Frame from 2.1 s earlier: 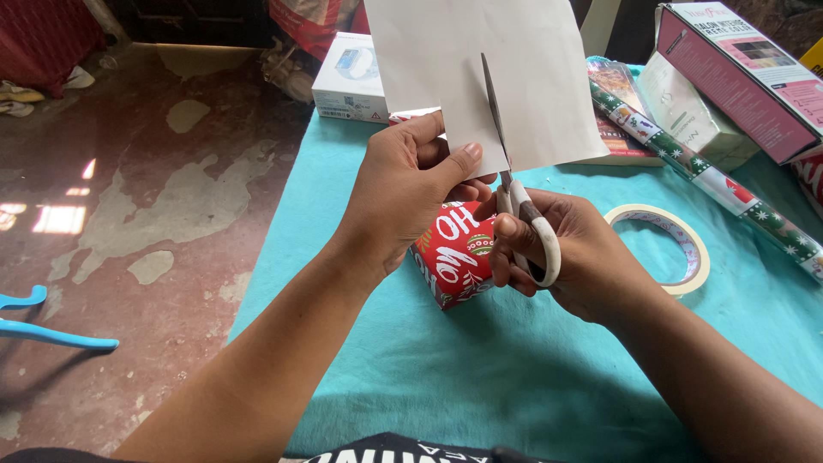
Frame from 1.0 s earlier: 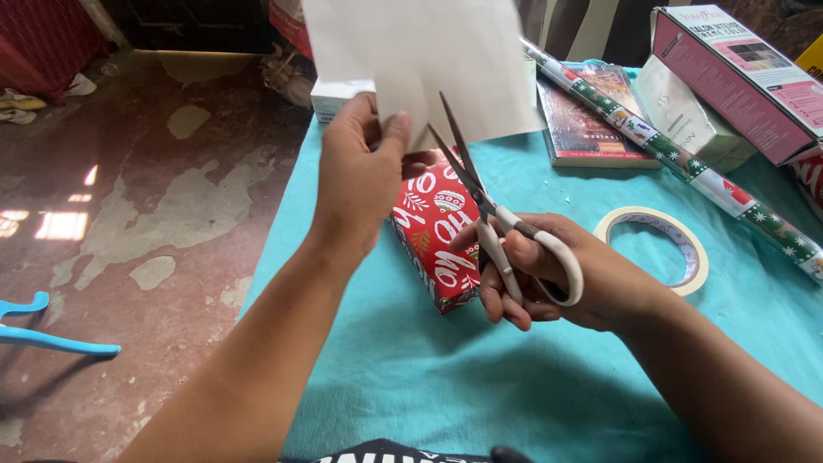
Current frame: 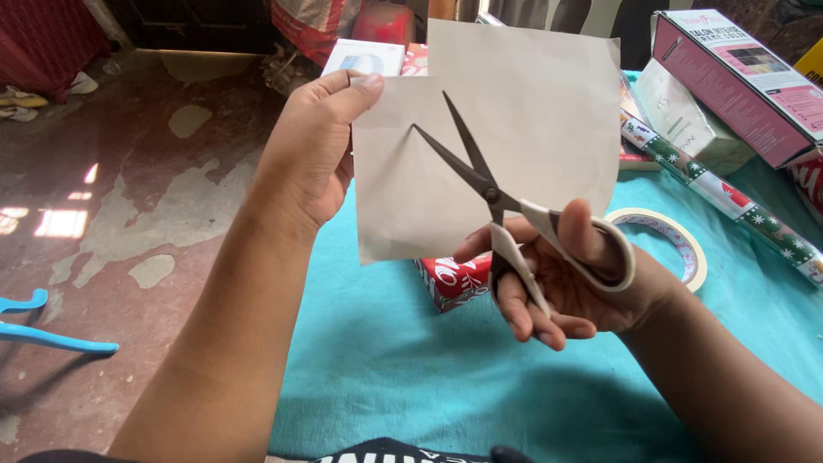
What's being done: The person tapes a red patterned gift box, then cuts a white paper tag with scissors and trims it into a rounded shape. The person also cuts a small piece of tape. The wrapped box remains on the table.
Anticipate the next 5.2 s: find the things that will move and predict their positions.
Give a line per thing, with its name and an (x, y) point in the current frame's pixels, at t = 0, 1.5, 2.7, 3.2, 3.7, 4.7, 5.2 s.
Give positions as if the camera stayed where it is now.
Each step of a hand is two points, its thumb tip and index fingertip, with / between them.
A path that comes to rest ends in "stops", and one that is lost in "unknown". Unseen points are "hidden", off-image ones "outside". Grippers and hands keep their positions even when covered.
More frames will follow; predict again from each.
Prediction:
white-handled scissors: (492, 195) (492, 173) (487, 177) stops
large white paper sheet: (502, 141) (546, 125) (552, 118) (548, 119) (542, 122) (524, 134) (530, 132)
left hand: (375, 79)/(395, 83) (409, 128)/(422, 122) (415, 116)/(425, 104) (416, 118)/(428, 107) (417, 117)/(427, 107) (419, 123)/(429, 112) (431, 133)/(442, 125)
right hand: (584, 195)/(467, 256) (587, 170)/(475, 230) (561, 203)/(483, 236) (563, 215)/(480, 236) (532, 222)/(479, 236) (527, 229)/(477, 240) (526, 223)/(482, 234)

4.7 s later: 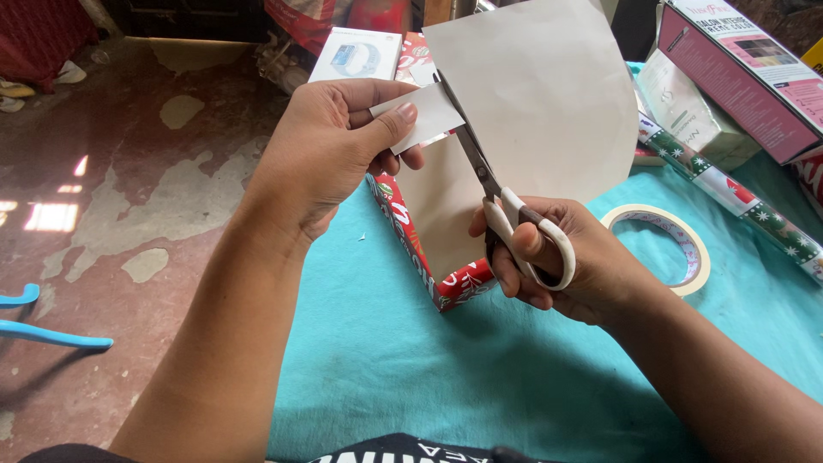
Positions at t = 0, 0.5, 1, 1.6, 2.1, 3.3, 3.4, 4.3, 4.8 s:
white-handled scissors: (486, 177) (490, 172) (513, 163) (583, 135) (671, 91) (568, 159) (567, 162) (577, 161) (575, 168)
large white paper sheet: (527, 122) (534, 121) (535, 164) (535, 164) (539, 143) (550, 129) stops
small white paper tag: (422, 117) (432, 127) (427, 126) (448, 168) (480, 182) (529, 227) (531, 229) (499, 221) (499, 223)
left hand: (418, 112)/(428, 101) (431, 123)/(442, 115) (423, 118)/(431, 113) (440, 159)/(445, 159) (471, 174)/(472, 173) (519, 217)/(521, 221) (519, 220)/(521, 225) (486, 210)/(493, 210) (493, 229)/(500, 208)
right hand: (529, 222)/(477, 233) (529, 216)/(482, 227) (539, 186)/(493, 206) (588, 152)/(561, 173) (647, 112)/(631, 120) (532, 199)/(536, 176) (533, 204)/(537, 180) (525, 215)/(534, 177) (532, 226)/(530, 192)

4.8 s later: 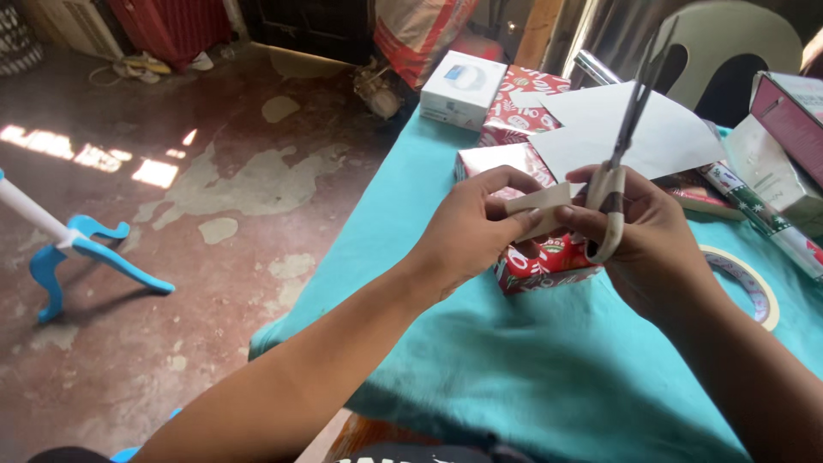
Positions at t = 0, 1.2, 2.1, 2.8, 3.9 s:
white-handled scissors: (617, 159) (574, 162) (583, 162) (575, 163) (569, 183)
small white paper tag: (540, 210) (535, 105) (554, 141) (546, 137) (526, 131)
left hand: (534, 214)/(542, 195) (528, 112)/(523, 128) (557, 149)/(560, 178) (548, 146)/(552, 162) (522, 132)/(521, 144)
right hand: (573, 213)/(571, 184) (596, 189)/(518, 207) (605, 185)/(540, 211) (604, 190)/(537, 211) (591, 207)/(541, 222)

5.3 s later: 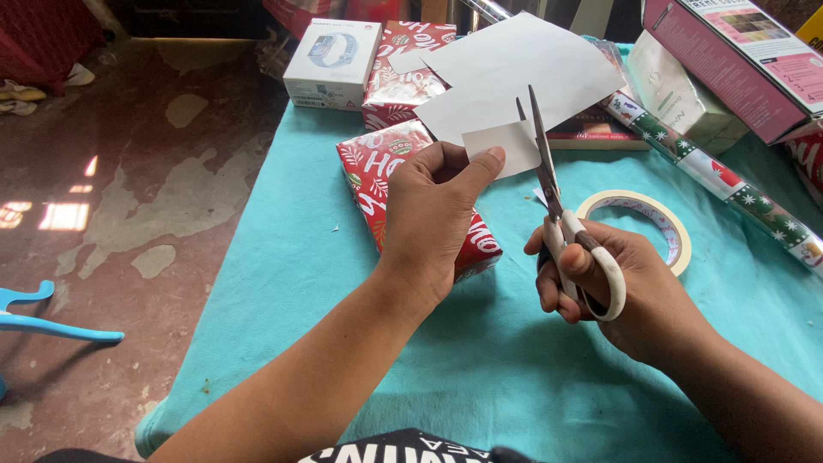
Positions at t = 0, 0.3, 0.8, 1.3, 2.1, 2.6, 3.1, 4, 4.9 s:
white-handled scissors: (553, 203) (557, 199) (563, 191) (560, 192) (557, 193) (556, 194) (554, 196) (548, 202) (533, 215)
small white paper tag: (502, 150) (498, 147) (515, 153) (512, 152) (510, 151) (507, 152) (507, 152) (493, 148) (464, 137)
left hand: (498, 148)/(495, 164) (493, 148)/(490, 157) (506, 154)/(508, 157) (506, 153)/(509, 158) (503, 152)/(506, 158) (502, 152)/(500, 165) (503, 152)/(496, 166) (485, 143)/(485, 149) (457, 128)/(453, 132)
right hand: (570, 237)/(534, 251) (569, 242)/(539, 247) (596, 235)/(541, 241) (588, 236)/(537, 242) (573, 236)/(538, 243) (569, 244)/(537, 247) (565, 244)/(536, 251) (547, 250)/(532, 258) (530, 279)/(524, 279)

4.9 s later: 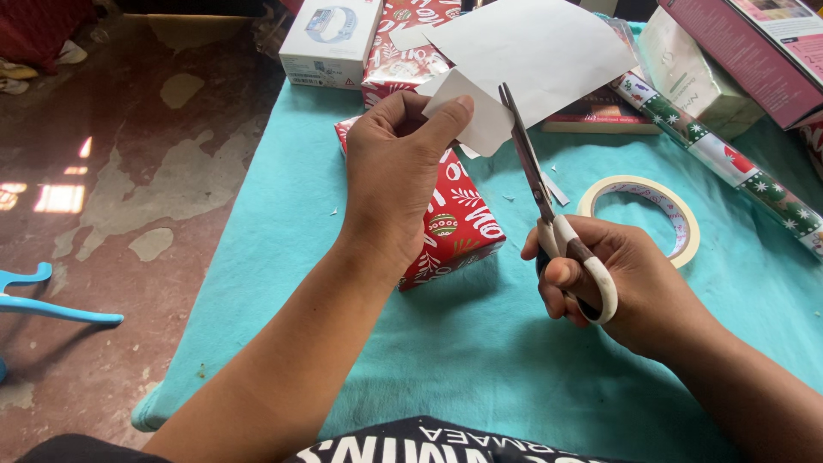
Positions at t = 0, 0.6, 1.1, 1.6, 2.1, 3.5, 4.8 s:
small white paper tag: (471, 113) (483, 128) (484, 128) (484, 128) (480, 123) (481, 130) (522, 161)
left hand: (463, 102)/(459, 108) (480, 115)/(478, 117) (482, 115)/(478, 119) (480, 116)/(478, 119) (478, 109)/(474, 113) (481, 116)/(473, 120) (519, 135)/(518, 134)
right hand: (537, 264)/(530, 265) (573, 253)/(528, 248) (573, 253)/(527, 248) (566, 254)/(531, 252) (565, 256)/(528, 254) (574, 262)/(529, 255) (565, 233)/(514, 222)

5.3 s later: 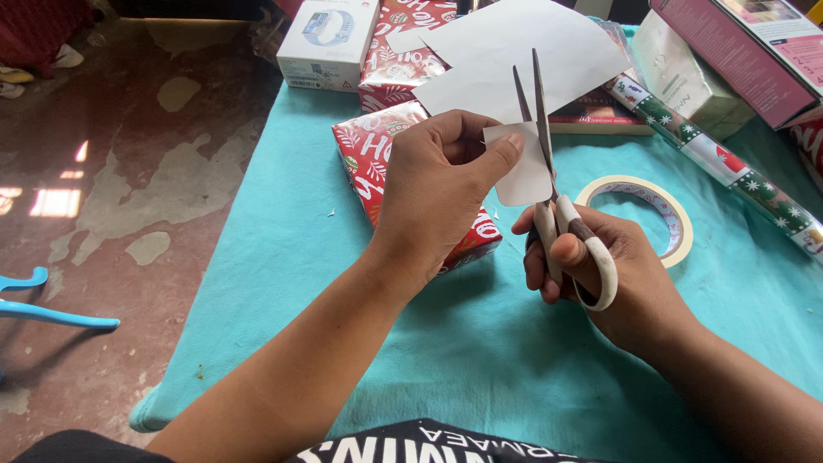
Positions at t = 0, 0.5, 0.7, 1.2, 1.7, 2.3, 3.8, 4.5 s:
white-handled scissors: (549, 190) (547, 187) (546, 188) (545, 191) (542, 191) (534, 198) stops
small white paper tag: (518, 163) (514, 162) (509, 161) (500, 157) (490, 153) (475, 148) (469, 130) (471, 128)
left hand: (515, 137)/(516, 138) (513, 135)/(514, 133) (511, 134)/(508, 131) (505, 128)/(504, 124) (496, 120)/(495, 121) (484, 113)/(478, 114) (485, 130)/(482, 99) (488, 130)/(486, 102)
right hand: (562, 233)/(520, 233) (555, 231)/(525, 231) (554, 235)/(526, 233) (552, 236)/(526, 237) (544, 243)/(524, 239) (536, 253)/(519, 251) (528, 257)/(518, 253) (528, 255)/(520, 252)

